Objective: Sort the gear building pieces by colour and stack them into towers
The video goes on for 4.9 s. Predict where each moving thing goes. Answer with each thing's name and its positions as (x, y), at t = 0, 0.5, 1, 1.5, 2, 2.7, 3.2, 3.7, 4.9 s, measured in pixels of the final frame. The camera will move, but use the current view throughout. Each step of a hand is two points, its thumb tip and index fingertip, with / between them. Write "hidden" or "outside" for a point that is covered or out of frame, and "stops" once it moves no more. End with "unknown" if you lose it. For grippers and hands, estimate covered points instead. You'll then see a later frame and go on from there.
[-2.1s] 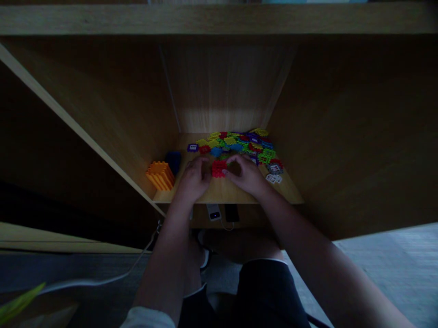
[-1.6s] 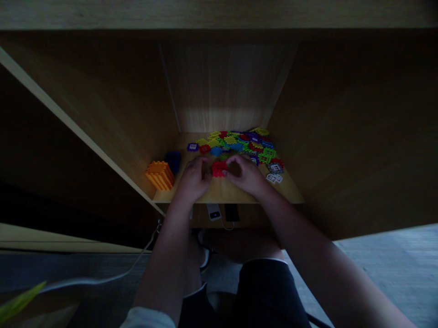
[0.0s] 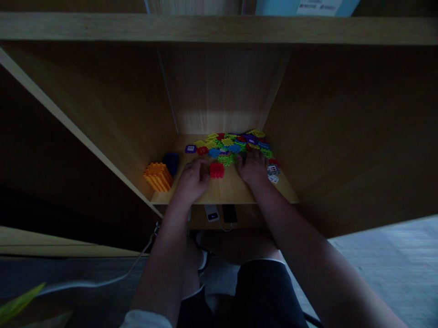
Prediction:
red gear piece: (254, 147) (238, 152) (221, 157) (219, 158) (219, 164) (217, 169) stops
left hand: (205, 174)/(207, 163) (205, 172)/(208, 162) (209, 173)/(219, 165) (209, 173)/(221, 162) (215, 174)/(219, 166) (209, 170)/(215, 166) (201, 171)/(206, 158) (203, 172)/(207, 161) (204, 172)/(208, 161)
right hand: (239, 156)/(244, 152) (241, 154)/(242, 145) (224, 176)/(216, 167) (224, 171)/(221, 158) (226, 168)/(222, 166) (223, 174)/(221, 170) (221, 170)/(222, 164) stops

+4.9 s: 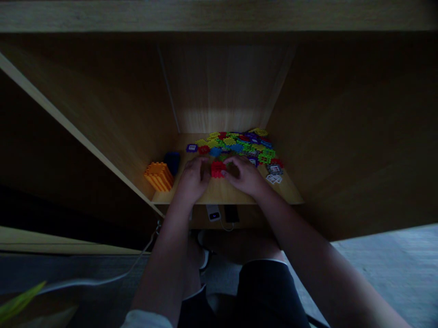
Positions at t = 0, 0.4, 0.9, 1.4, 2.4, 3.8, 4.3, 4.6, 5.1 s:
red gear piece: (276, 162) (276, 162) (276, 162) (275, 162) (247, 159) (244, 159) (241, 158) stops
right hand: (223, 172)/(223, 165) (237, 158)/(238, 159) (243, 160)/(251, 157) (248, 159)/(258, 155) (262, 162)/(262, 157) (260, 160)/(265, 154) (251, 162)/(251, 161) (250, 162)/(247, 159) (242, 164)/(240, 162)

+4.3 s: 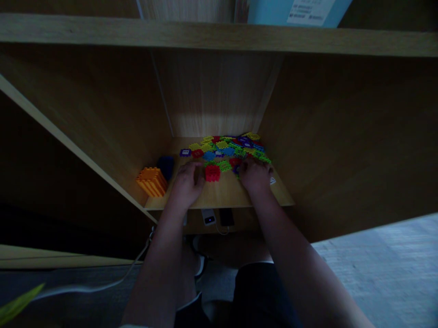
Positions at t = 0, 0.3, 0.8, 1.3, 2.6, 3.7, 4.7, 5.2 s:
red gear piece: (235, 162) (234, 162) (233, 162) (232, 162) (233, 164) (234, 154) (216, 165) (214, 167)
left hand: (200, 176)/(203, 166) (200, 176)/(203, 166) (200, 175)/(203, 166) (200, 176)/(203, 166) (200, 176)/(203, 167) (203, 173)/(204, 164) (208, 175)/(212, 173) (210, 175)/(207, 164)
right hand: (244, 165)/(245, 165) (243, 166)/(241, 163) (236, 167)/(234, 166) (231, 166)/(232, 164) (234, 168)/(235, 163) (239, 159)/(236, 152) (219, 177)/(218, 166) (219, 174)/(220, 163)

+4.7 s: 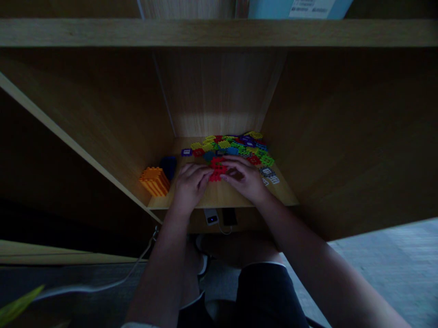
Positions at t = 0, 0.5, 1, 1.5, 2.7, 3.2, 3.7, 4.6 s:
red gear piece: (254, 159) (254, 159) (254, 159) (254, 159) (238, 162) stops
left hand: (211, 174)/(214, 172) (212, 174)/(209, 163) (214, 179)/(207, 161) (212, 178)/(207, 161) (211, 174)/(206, 162) (210, 174)/(206, 162) (210, 173)/(206, 163) (209, 173)/(210, 165)
right hand: (222, 176)/(220, 165) (222, 174)/(222, 163) (220, 176)/(220, 165) (219, 176)/(219, 164) (237, 167)/(241, 164) (238, 166)/(241, 158) (238, 163)/(237, 156) (235, 160)/(235, 154)

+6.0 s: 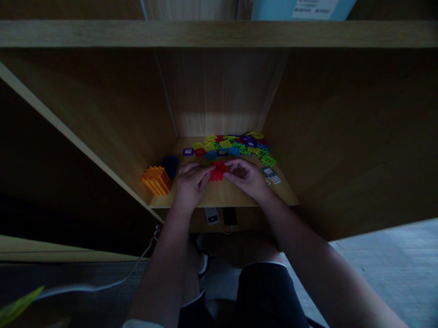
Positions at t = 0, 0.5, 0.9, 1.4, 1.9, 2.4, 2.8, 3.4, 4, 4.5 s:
left hand: (209, 173)/(215, 168) (202, 169)/(206, 162) (202, 170)/(206, 163) (203, 171)/(207, 164) (204, 172)/(208, 165) (205, 172)/(208, 165) (200, 171)/(204, 164) (196, 169)/(201, 152) (196, 166)/(198, 160) (202, 165)/(200, 164)
right hand: (223, 175)/(224, 167) (222, 172)/(223, 164) (220, 173)/(222, 164) (220, 173)/(222, 164) (221, 174)/(222, 164) (220, 175)/(222, 163) (221, 173)/(224, 162) (235, 161)/(230, 156) (234, 168)/(229, 154) (232, 167)/(230, 155)

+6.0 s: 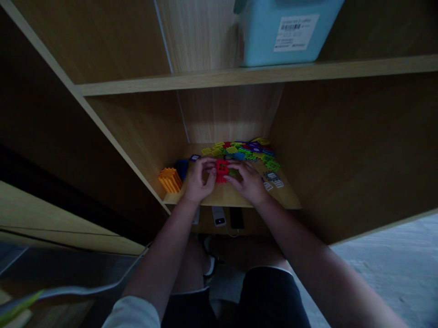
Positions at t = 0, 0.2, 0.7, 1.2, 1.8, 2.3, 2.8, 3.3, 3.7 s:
left hand: (215, 170)/(216, 161) (215, 173)/(216, 160) (213, 173)/(218, 167) (223, 181)/(215, 161) (221, 179)/(216, 162) (220, 179)/(215, 162) (218, 175)/(215, 162) (215, 169)/(212, 164) (213, 169)/(212, 164)
right hand: (225, 177)/(225, 168) (225, 176)/(225, 168) (226, 176)/(224, 171) (226, 175)/(226, 168) (225, 175)/(225, 168) (225, 176)/(225, 168) (228, 172)/(227, 167) (241, 155)/(240, 151) (237, 150)/(238, 145)

